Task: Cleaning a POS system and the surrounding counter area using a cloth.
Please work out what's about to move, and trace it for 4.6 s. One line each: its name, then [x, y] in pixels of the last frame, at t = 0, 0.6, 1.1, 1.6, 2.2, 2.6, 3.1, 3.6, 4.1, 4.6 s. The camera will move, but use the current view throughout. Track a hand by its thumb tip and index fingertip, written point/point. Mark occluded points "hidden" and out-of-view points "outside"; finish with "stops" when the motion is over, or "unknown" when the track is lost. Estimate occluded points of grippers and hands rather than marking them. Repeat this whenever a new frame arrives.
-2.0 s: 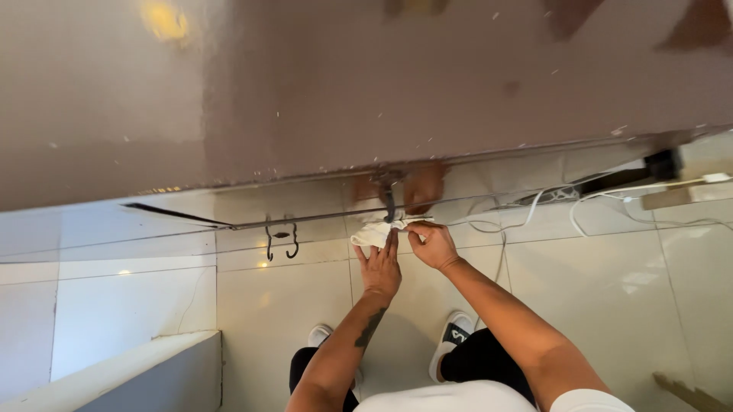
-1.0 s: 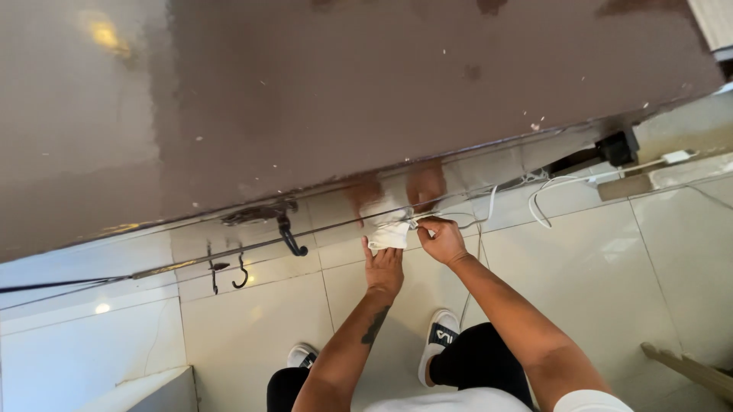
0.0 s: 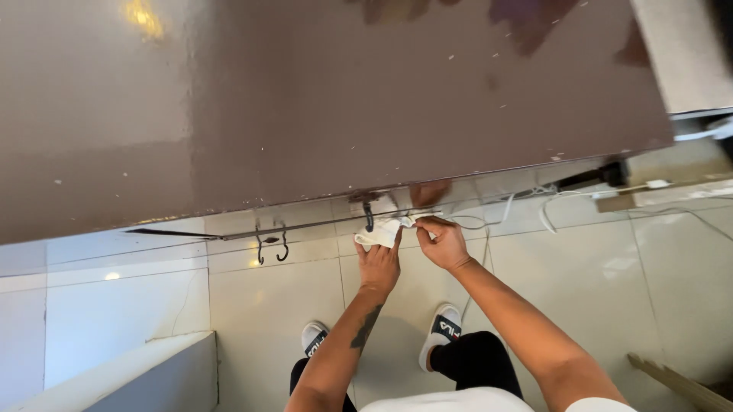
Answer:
white cleaning cloth: [383, 231] [356, 244] [324, 247] [321, 243] [324, 247] [311, 247] [324, 247] [339, 247] [363, 254] [368, 257]
left hand: [392, 250]/[402, 228] [362, 272]/[369, 244] [337, 262]/[340, 243] [334, 267]/[337, 243] [336, 275]/[335, 246] [327, 263]/[326, 243] [335, 273]/[336, 246] [356, 274]/[354, 247] [374, 273]/[376, 252] [374, 285]/[380, 255]
right hand: [421, 226]/[414, 227] [390, 242]/[383, 241] [356, 254]/[341, 251] [349, 248]/[339, 247] [353, 253]/[341, 252] [342, 257]/[325, 253] [351, 254]/[340, 253] [372, 256]/[360, 254] [401, 263]/[391, 260] [403, 261]/[394, 259]

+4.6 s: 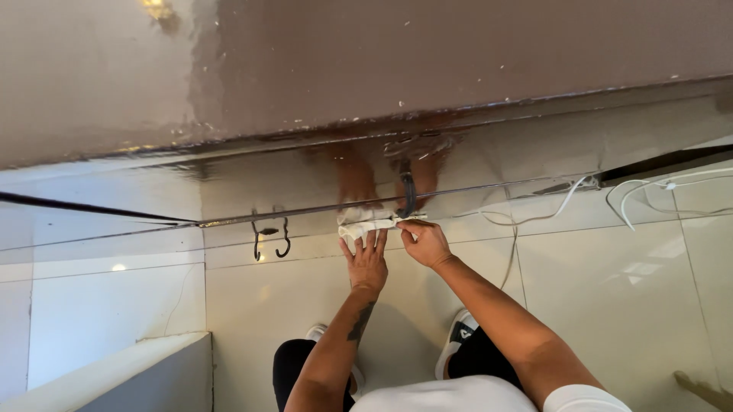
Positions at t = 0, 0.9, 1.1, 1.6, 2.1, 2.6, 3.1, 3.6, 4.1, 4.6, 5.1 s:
white cleaning cloth: [371, 228] [420, 221] [421, 219] [434, 228] [453, 196] [373, 207] [307, 229] [228, 232] [131, 237] [169, 224] [211, 230]
left hand: [377, 259]/[382, 228] [420, 246]/[431, 223] [419, 252]/[430, 225] [435, 261]/[447, 231] [448, 243]/[465, 203] [376, 253]/[385, 212] [321, 269]/[323, 233] [255, 262]/[234, 235] [176, 257]/[154, 233] [179, 255]/[172, 231] [225, 266]/[212, 235]
right hand: [406, 230]/[397, 228] [462, 226]/[451, 223] [462, 223]/[454, 220] [478, 232]/[469, 229] [511, 207]/[505, 194] [409, 208]/[430, 205] [343, 225]/[355, 224] [272, 227]/[284, 223] [170, 235]/[188, 231] [204, 225]/[211, 230] [218, 236]/[226, 234]

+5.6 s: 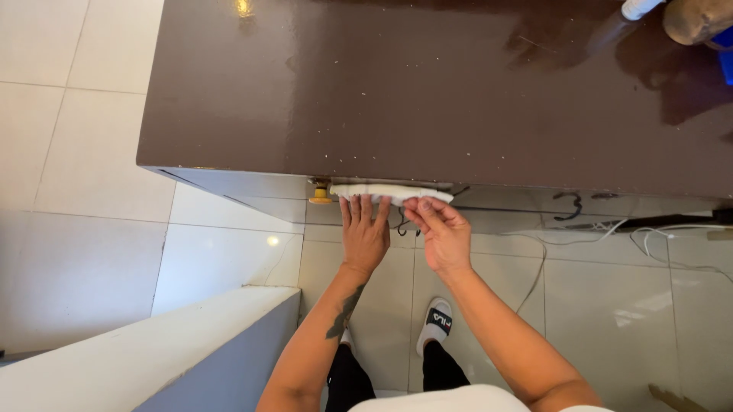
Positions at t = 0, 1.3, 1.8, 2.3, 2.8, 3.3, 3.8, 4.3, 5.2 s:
white cleaning cloth: [389, 192] [360, 214] [372, 203] [362, 217] [357, 222] [368, 220] [377, 218] [359, 215] [324, 214]
left hand: [381, 216]/[389, 194] [365, 229]/[359, 214] [374, 215]/[360, 203] [368, 232]/[360, 218] [356, 241]/[357, 224] [368, 231]/[363, 218] [377, 228]/[368, 215] [364, 232]/[360, 215] [343, 224]/[321, 214]
right hand: [424, 203]/[424, 197] [376, 222]/[377, 217] [386, 217]/[387, 208] [377, 224]/[378, 222] [371, 227]/[373, 228] [381, 231]/[381, 226] [393, 229]/[393, 225] [373, 221]/[373, 221] [344, 235]/[341, 222]

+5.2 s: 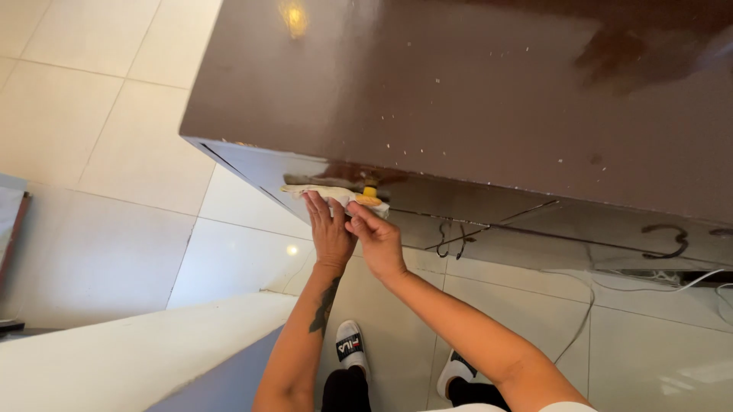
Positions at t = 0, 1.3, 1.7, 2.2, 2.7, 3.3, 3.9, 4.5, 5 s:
white cleaning cloth: [336, 196] [307, 205] [264, 182] [269, 187] [286, 208] [334, 205] [374, 212] [374, 220] [388, 214]
left hand: [356, 214]/[332, 200] [313, 227]/[306, 207] [277, 198]/[264, 179] [281, 199]/[268, 185] [290, 232]/[281, 210] [344, 231]/[334, 206] [380, 233]/[372, 213] [377, 249]/[374, 223] [392, 238]/[390, 218]
right hand: [355, 219]/[353, 203] [319, 221]/[321, 209] [279, 210]/[278, 187] [287, 215]/[284, 193] [301, 225]/[300, 213] [351, 224]/[350, 213] [393, 228]/[396, 218] [390, 228]/[391, 225] [415, 225]/[417, 222]

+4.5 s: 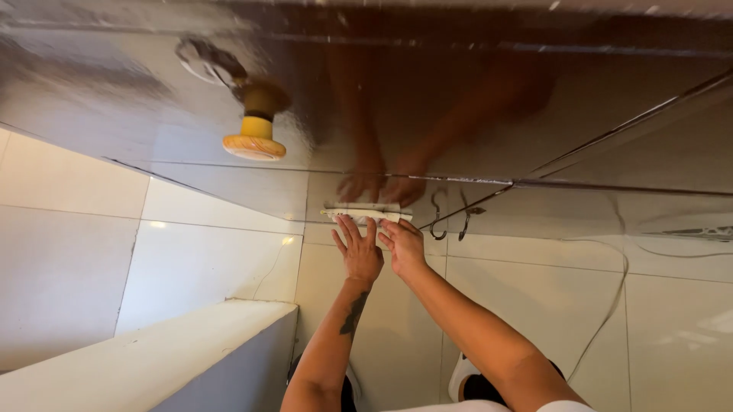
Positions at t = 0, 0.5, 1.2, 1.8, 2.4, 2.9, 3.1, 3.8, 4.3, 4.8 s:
white cleaning cloth: [368, 215] [383, 212] [381, 208] [379, 208] [401, 189] [376, 205] [369, 209] [382, 203] [398, 184] [365, 205]
left hand: [374, 248]/[368, 219] [390, 238]/[385, 215] [387, 227]/[385, 214] [381, 239]/[379, 213] [414, 213]/[406, 192] [394, 231]/[382, 209] [384, 235]/[372, 212] [396, 222]/[388, 206] [415, 213]/[401, 185] [381, 233]/[366, 205]
right hand: [387, 224]/[388, 220] [418, 224]/[420, 221] [419, 222]/[415, 216] [401, 219]/[401, 215] [452, 207]/[443, 199] [412, 221]/[408, 214] [394, 219]/[391, 218] [416, 218]/[414, 212] [441, 204]/[435, 193] [391, 216]/[387, 210]

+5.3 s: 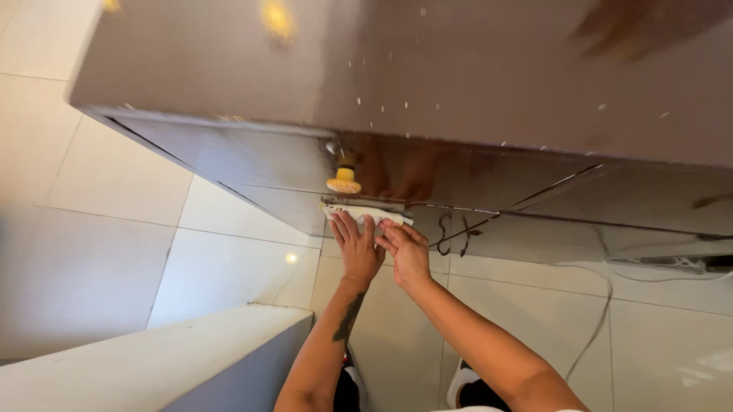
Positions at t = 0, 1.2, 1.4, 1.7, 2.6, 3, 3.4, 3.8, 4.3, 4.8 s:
white cleaning cloth: [368, 214] [312, 220] [322, 218] [339, 223] [394, 232] [391, 236] [406, 235] [438, 208] [411, 227] [397, 233]
left hand: [380, 239]/[367, 214] [330, 244]/[309, 224] [342, 245]/[320, 222] [359, 250]/[337, 225] [410, 259]/[396, 233] [405, 262]/[393, 236] [416, 261]/[409, 237] [447, 233]/[454, 212] [419, 256]/[417, 229] [406, 256]/[403, 234]
right hand: [391, 227]/[389, 221] [332, 245]/[332, 228] [343, 238]/[342, 227] [358, 237]/[359, 231] [417, 243]/[416, 239] [410, 241]/[411, 238] [433, 246]/[434, 243] [480, 228]/[474, 221] [433, 238]/[434, 236] [423, 243]/[420, 238]

